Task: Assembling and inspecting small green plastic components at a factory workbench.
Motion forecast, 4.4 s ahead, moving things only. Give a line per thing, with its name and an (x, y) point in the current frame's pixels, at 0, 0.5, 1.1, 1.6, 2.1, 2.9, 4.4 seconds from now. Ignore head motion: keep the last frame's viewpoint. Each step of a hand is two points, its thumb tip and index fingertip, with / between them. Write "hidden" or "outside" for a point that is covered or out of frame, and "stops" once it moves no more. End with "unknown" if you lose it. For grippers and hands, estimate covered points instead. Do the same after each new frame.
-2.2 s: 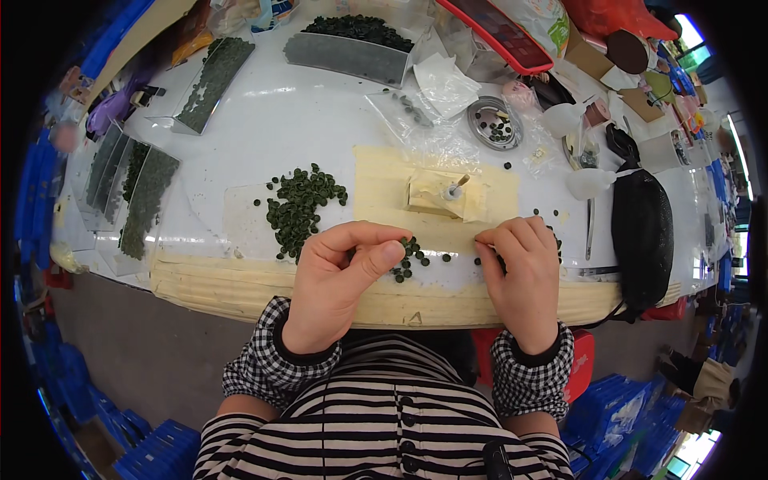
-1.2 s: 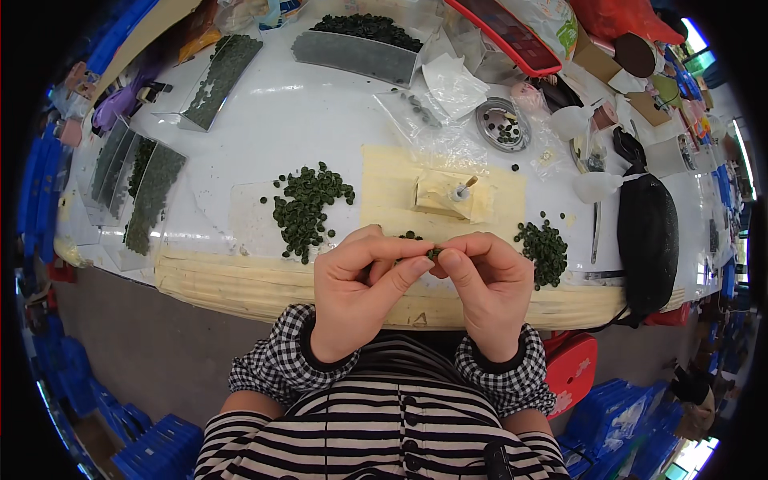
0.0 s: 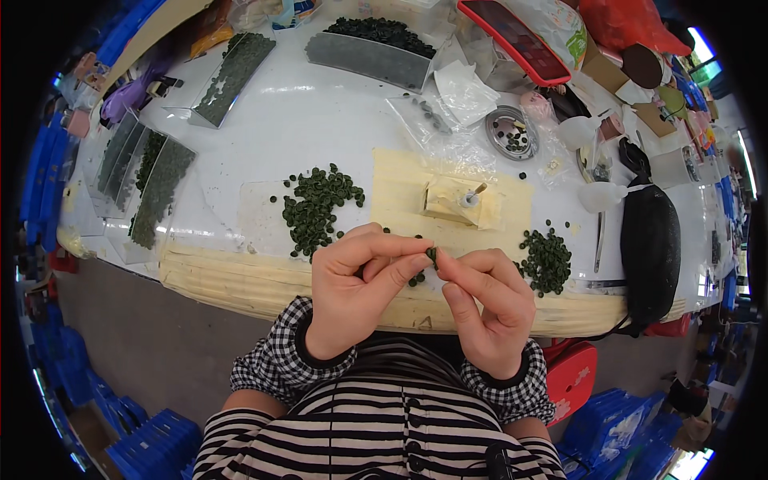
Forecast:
small green plastic disc: (432, 256) (432, 266) (433, 279) (432, 281) (430, 284) (429, 274) (429, 273)
left hand: (420, 264)/(426, 240) (418, 274)/(426, 252) (420, 289)/(429, 268) (423, 293)/(426, 275) (418, 292)/(430, 271) (418, 287)/(424, 259) (412, 280)/(423, 258)
right hand: (443, 285)/(439, 252) (439, 295)/(436, 266) (434, 303)/(429, 280) (433, 305)/(428, 285) (435, 306)/(428, 285) (434, 300)/(431, 274) (435, 299)/(430, 271)

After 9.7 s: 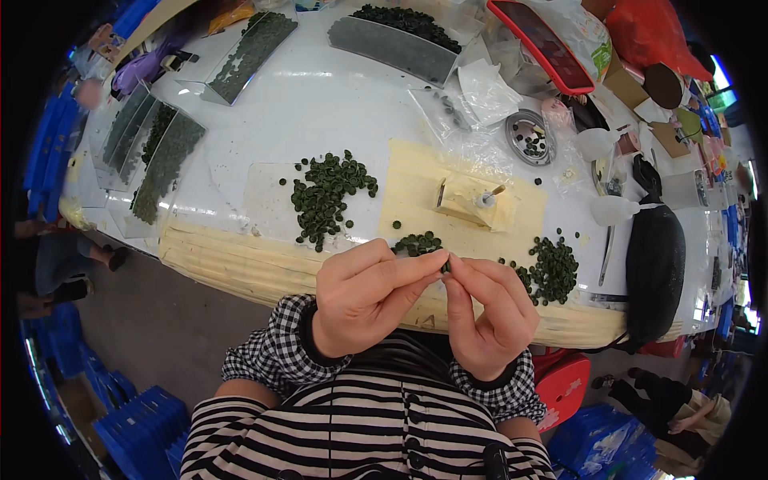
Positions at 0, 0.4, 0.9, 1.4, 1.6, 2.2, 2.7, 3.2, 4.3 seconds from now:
small green plastic disc: (446, 268) (452, 259) (450, 263) (452, 262) (447, 262) (445, 265) (443, 271) (441, 272) (436, 286)
left hand: (427, 274)/(443, 247) (429, 279)/(447, 241) (430, 290)/(451, 251) (431, 282)/(448, 247) (432, 275)/(443, 245) (432, 275)/(441, 247) (431, 279)/(431, 259) (429, 280)/(428, 263) (430, 295)/(433, 273)

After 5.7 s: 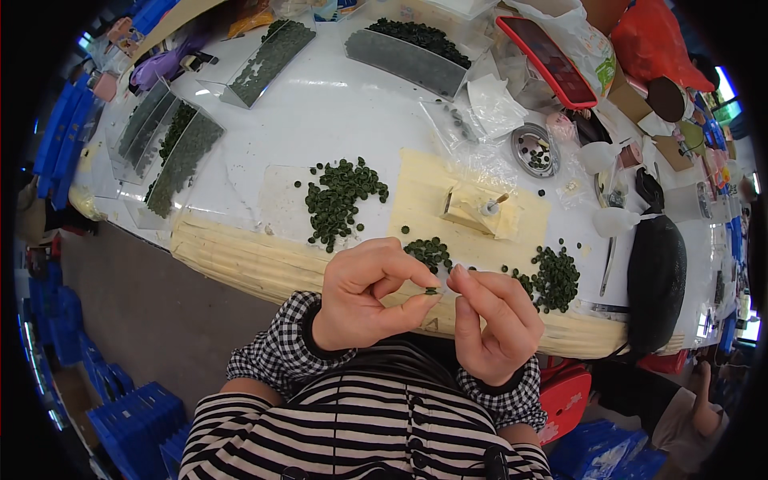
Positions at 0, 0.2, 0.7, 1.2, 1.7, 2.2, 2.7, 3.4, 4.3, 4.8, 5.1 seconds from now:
small green plastic disc: (431, 290) (434, 290) (438, 280) (442, 279) (441, 278) (440, 271) (449, 278) (441, 275) (443, 277) (441, 277) (436, 272)
left hand: (428, 298)/(430, 283) (428, 301)/(433, 280) (429, 289)/(442, 258) (429, 286)/(445, 257) (428, 282)/(443, 250) (429, 281)/(438, 256) (424, 297)/(448, 266) (429, 284)/(440, 257) (429, 283)/(439, 259) (429, 285)/(435, 262) (429, 283)/(432, 258)
right hand: (458, 292)/(457, 268) (456, 293)/(455, 269) (452, 295)/(453, 270) (450, 294)/(451, 272) (447, 296)/(447, 271) stops

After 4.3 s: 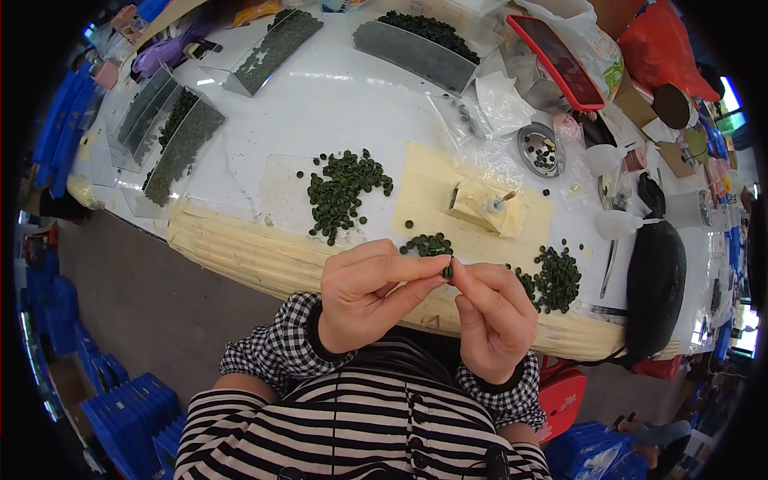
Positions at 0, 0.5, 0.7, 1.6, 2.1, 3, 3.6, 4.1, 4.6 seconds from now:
right hand: (450, 291)/(454, 262) (449, 292)/(452, 263) (446, 291)/(449, 262) (447, 291)/(450, 263) (447, 290)/(450, 262) (487, 272)/(496, 241) (508, 266)/(512, 236) (506, 262)/(509, 243) (494, 256)/(497, 233)

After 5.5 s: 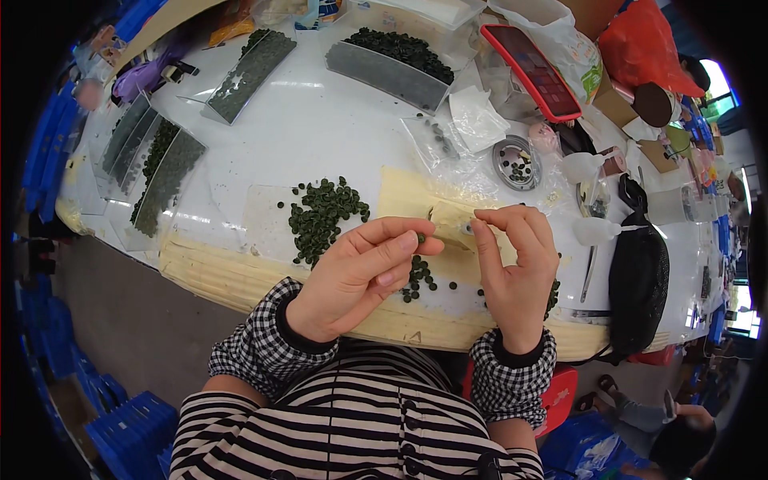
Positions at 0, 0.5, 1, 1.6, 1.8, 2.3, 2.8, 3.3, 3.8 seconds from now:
small green plastic disc: (421, 238) (441, 257) (441, 256) (427, 249) (419, 251) (428, 258) (451, 271) (449, 270) (445, 267)
thin wooden glue applicator stick: (475, 221) (472, 260) (461, 253) (481, 222) stops
left hand: (406, 236)/(430, 222) (428, 259)/(449, 247) (429, 259)/(449, 245) (413, 252)/(431, 236) (407, 256)/(426, 239) (417, 260)/(430, 247) (433, 275)/(448, 266) (431, 278)/(442, 263) (434, 277)/(440, 255)
right hand: (482, 228)/(489, 215) (493, 254)/(491, 244) (485, 249)/(481, 241) (489, 226)/(498, 219) (516, 264)/(526, 258) (496, 283)/(500, 279) (453, 276)/(459, 269) (450, 277)/(461, 267) (443, 290)/(451, 267)

